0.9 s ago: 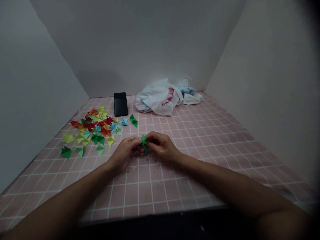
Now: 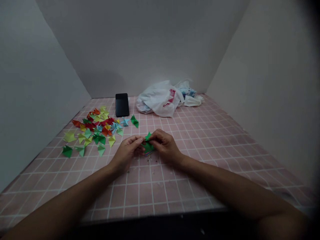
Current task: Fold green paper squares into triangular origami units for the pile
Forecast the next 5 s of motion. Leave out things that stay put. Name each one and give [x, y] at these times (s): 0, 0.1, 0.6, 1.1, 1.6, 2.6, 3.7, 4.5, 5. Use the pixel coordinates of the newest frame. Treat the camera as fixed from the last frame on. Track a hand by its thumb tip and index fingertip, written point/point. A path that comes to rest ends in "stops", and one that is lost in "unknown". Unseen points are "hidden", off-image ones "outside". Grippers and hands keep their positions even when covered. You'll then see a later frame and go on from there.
green folded origami unit: [147, 139] [147, 139] [147, 140] [147, 138] [146, 141] [146, 140] [132, 134] stops
left hand: [147, 139]/[145, 142] [147, 139]/[144, 142] [147, 140]/[145, 144] [148, 143]/[145, 136] [147, 143]/[145, 140] [148, 143]/[145, 141] [129, 133]/[131, 133] [125, 130]/[126, 127] [128, 129]/[128, 129]
right hand: [150, 141]/[149, 143] [150, 141]/[149, 143] [150, 142]/[149, 144] [150, 141]/[149, 142] [149, 144]/[147, 141] [148, 141]/[150, 141] [149, 144]/[147, 146] [156, 135]/[155, 137] [154, 135]/[153, 137]

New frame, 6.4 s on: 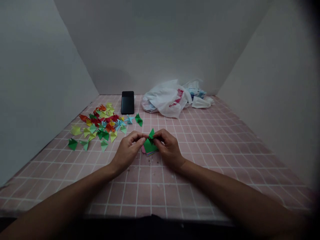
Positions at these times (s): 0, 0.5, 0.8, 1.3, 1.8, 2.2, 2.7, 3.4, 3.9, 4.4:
green folded origami unit: [151, 137] [150, 136] [150, 137] [148, 138] [148, 138] [149, 138] [148, 139] [149, 138] [134, 128] [148, 137]
left hand: [146, 139]/[149, 138] [147, 138]/[149, 139] [148, 139]/[148, 143] [148, 139]/[147, 145] [147, 138]/[147, 145] [148, 139]/[148, 143] [148, 138]/[147, 143] [148, 142]/[147, 134] [133, 128]/[132, 127] [145, 137]/[144, 138]

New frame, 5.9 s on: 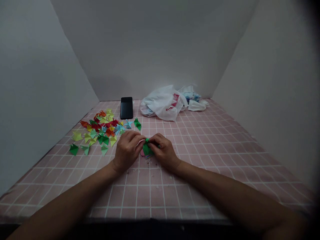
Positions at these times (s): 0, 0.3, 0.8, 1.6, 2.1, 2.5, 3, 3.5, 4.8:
green folded origami unit: [147, 141] [147, 141] [148, 141] [134, 132] [134, 134] [134, 134] [134, 130] stops
left hand: [144, 140]/[146, 140] [145, 140]/[145, 140] [144, 141]/[145, 142] [131, 130]/[132, 131] [122, 122]/[124, 120] [130, 132]/[131, 129] [129, 129]/[131, 128] [130, 131]/[132, 133] [136, 150]/[138, 144]
right hand: [150, 144]/[148, 146] [150, 143]/[148, 146] [150, 143]/[149, 147] [152, 140]/[150, 138] [154, 139]/[152, 137] [155, 138]/[153, 137] [155, 139]/[152, 138] [154, 140]/[152, 139] [167, 120]/[167, 119]

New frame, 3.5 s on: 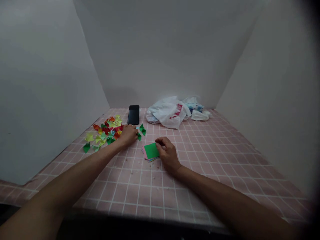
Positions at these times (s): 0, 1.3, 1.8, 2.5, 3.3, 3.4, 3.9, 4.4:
stack of colored paper squares: [151, 153] [151, 153] [154, 155] [158, 153] [158, 153] [158, 154] stops
green paper square: [152, 151] [152, 151] [155, 154] [160, 152] [160, 152] [160, 152] [160, 153] [161, 154]
left hand: [135, 135]/[137, 138] [141, 152]/[143, 147] [156, 164]/[158, 148] [156, 161]/[158, 143] [154, 144]/[154, 136] [150, 141]/[151, 136] [152, 142]/[152, 138] [153, 144]/[156, 141]
right hand: [157, 144]/[155, 144] [169, 126]/[169, 126] [200, 100]/[201, 101] [159, 161]/[154, 140] [159, 163]/[153, 143] [159, 164]/[154, 142] [158, 166]/[152, 143] [158, 167]/[153, 145]

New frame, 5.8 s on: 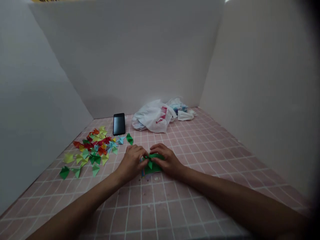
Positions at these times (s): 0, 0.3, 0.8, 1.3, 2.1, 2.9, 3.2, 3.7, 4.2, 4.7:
green folded origami unit: [150, 162] [151, 159] [152, 158] [152, 159] [151, 158] [150, 157] [124, 138] [61, 149] [59, 165] [63, 162]
left hand: [147, 159]/[148, 158] [149, 154]/[150, 149] [149, 153]/[150, 153] [148, 153]/[149, 155] [150, 154]/[148, 156] [147, 154]/[146, 155] [122, 138]/[122, 139] [59, 149]/[57, 149] [55, 166]/[54, 166] [102, 151]/[101, 150]
right hand: [152, 158]/[150, 155] [154, 156]/[154, 156] [155, 155]/[154, 157] [155, 155]/[154, 157] [156, 156]/[154, 157] [155, 154]/[153, 154] [155, 152]/[154, 152] [154, 153]/[153, 154] [154, 154]/[153, 154] [156, 175]/[147, 155]

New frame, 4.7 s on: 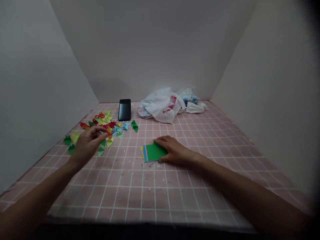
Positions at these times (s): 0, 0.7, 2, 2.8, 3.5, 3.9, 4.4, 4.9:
green paper square: [156, 151] [155, 149] [153, 144] [153, 148] [153, 146] stops
left hand: [108, 134]/[106, 133] [148, 144]/[149, 141] [147, 142]/[145, 143] [151, 147]/[146, 149] [146, 145]/[146, 145] [144, 145]/[144, 147] [149, 144]/[146, 145] [149, 145]/[149, 143]
right hand: [158, 162]/[151, 143] [157, 157]/[149, 139] [158, 144]/[160, 144] [155, 148]/[160, 148] [160, 148]/[157, 146] [161, 149]/[161, 150] [157, 149]/[157, 145] [157, 147]/[156, 146]

